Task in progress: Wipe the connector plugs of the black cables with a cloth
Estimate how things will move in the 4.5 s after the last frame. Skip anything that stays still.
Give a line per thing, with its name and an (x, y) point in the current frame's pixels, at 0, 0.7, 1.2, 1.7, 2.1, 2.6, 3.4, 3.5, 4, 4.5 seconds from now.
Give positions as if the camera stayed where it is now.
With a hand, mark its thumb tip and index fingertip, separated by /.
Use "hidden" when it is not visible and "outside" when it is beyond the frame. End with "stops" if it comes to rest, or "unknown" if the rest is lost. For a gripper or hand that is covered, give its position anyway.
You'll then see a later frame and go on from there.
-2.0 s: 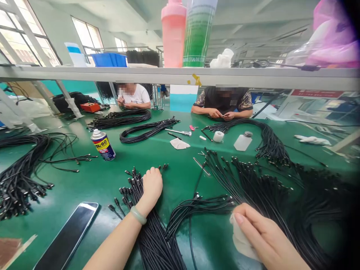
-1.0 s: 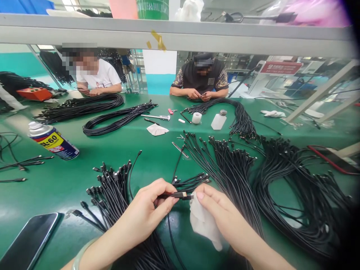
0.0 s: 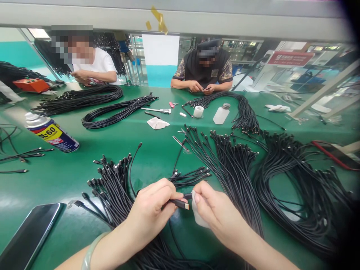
white cloth: (199, 213) (198, 213) (209, 215) (204, 215) (203, 215) (198, 223) (196, 226) (195, 227) (194, 230) (206, 218)
pair of black cables: (179, 202) (181, 201) (181, 202) (182, 203) (180, 198) (175, 220) (175, 225) (175, 223) (175, 224) (183, 216)
left hand: (176, 197)/(183, 200) (178, 198)/(183, 201) (177, 198)/(183, 203) (175, 196)/(182, 202) (175, 191)/(182, 195) (176, 216)/(178, 215) (179, 219)/(175, 231) (179, 218)/(175, 230) (179, 217)/(176, 229) (174, 216)/(185, 208)
right hand: (195, 192)/(198, 205) (198, 189)/(198, 204) (202, 187)/(204, 201) (194, 193)/(197, 199) (192, 192)/(196, 196) (195, 203)/(195, 208) (191, 215)/(189, 215) (192, 213)/(189, 214) (193, 211)/(189, 212) (204, 195)/(202, 195)

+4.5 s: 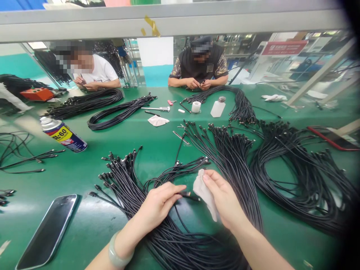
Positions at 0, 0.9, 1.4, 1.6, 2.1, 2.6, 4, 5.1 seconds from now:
white cloth: (205, 194) (197, 193) (203, 200) (200, 203) (195, 200) (201, 209) (203, 191) (205, 188)
pair of black cables: (186, 195) (186, 197) (186, 197) (186, 195) (186, 195) (186, 197) (189, 196) (181, 184)
left hand: (178, 195)/(187, 189) (185, 200)/(187, 206) (183, 200)/(188, 196) (181, 198)/(185, 195) (183, 199)/(186, 197) (183, 200)/(186, 198) (185, 201)/(188, 199) (166, 176)/(164, 162)
right hand: (202, 175)/(201, 177) (201, 183)/(196, 185) (199, 180)/(199, 187) (197, 185)/(196, 192) (196, 187)/(195, 193) (193, 192)/(191, 194) (205, 181)/(201, 189) (207, 177)/(203, 182)

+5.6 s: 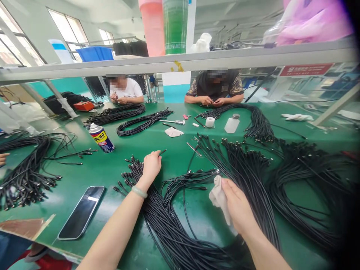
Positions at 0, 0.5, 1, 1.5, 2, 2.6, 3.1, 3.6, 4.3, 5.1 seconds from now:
white cloth: (219, 198) (213, 200) (209, 208) (214, 209) (212, 206) (217, 208) (215, 209) (216, 210) (220, 211) (218, 206)
black cable: (161, 153) (199, 183) (202, 186) (204, 189) (206, 191) (206, 190) (207, 192) (207, 193) (204, 189) (206, 194)
left hand: (163, 155)/(163, 152) (194, 187)/(198, 180) (198, 192)/(200, 188) (200, 195)/(202, 191) (201, 196)/(203, 191) (201, 196)/(204, 191) (204, 198)/(206, 194) (203, 198)/(206, 195) (200, 194)/(203, 192) (200, 193)/(200, 205)
right hand: (220, 179)/(215, 184) (214, 182)/(210, 183) (216, 190)/(207, 192) (211, 193)/(209, 197) (211, 193)/(215, 205) (215, 191)/(220, 203) (211, 195)/(216, 205) (210, 196)/(218, 205) (216, 201)/(220, 205) (214, 195)/(218, 202)

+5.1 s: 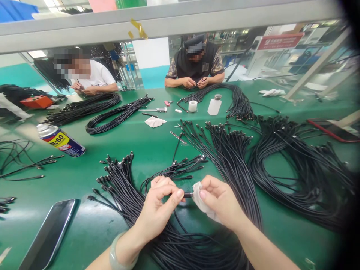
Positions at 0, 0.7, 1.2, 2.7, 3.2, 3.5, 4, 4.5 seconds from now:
white cloth: (202, 201) (198, 204) (197, 204) (198, 205) (200, 204) (203, 205) (203, 191) (201, 193)
black cable: (186, 195) (189, 194) (188, 194) (189, 193) (189, 193) (188, 191) (182, 178) (179, 180)
left hand: (182, 191)/(183, 204) (185, 196)/(188, 193) (184, 194)/(188, 191) (183, 194)/(188, 191) (184, 194)/(188, 190) (184, 193)/(187, 190) (174, 183)/(181, 172) (129, 165)/(120, 158)
right hand: (198, 191)/(202, 195) (193, 193)/(202, 201) (190, 194)/(201, 198) (194, 193)/(200, 198) (193, 191)/(201, 198) (197, 188)/(203, 195) (201, 182)/(204, 191) (199, 182)/(203, 190)

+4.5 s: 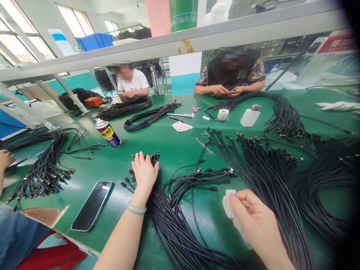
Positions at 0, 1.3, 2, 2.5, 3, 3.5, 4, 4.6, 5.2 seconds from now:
white cloth: (231, 208) (230, 216) (223, 208) (226, 217) (232, 217) (224, 211) (225, 215) (226, 213) (227, 208)
pair of black cables: hidden (212, 193) (214, 200) (215, 200) (214, 198) (215, 202) (215, 202) (216, 201) (213, 195)
left hand: (156, 163)/(150, 155) (207, 198)/(209, 195) (210, 202)/(211, 200) (210, 200)/(211, 200) (209, 198)/(211, 201) (211, 203)/(212, 204) (211, 203)/(212, 204) (211, 202)/(212, 203) (210, 198)/(210, 196)
right hand: (230, 195)/(233, 206) (226, 197)/(226, 204) (222, 201)/(224, 208) (218, 201)/(228, 211) (225, 198)/(234, 208) (220, 201)/(226, 209) (220, 200)/(229, 211) (221, 198)/(228, 208) (225, 195)/(227, 203)

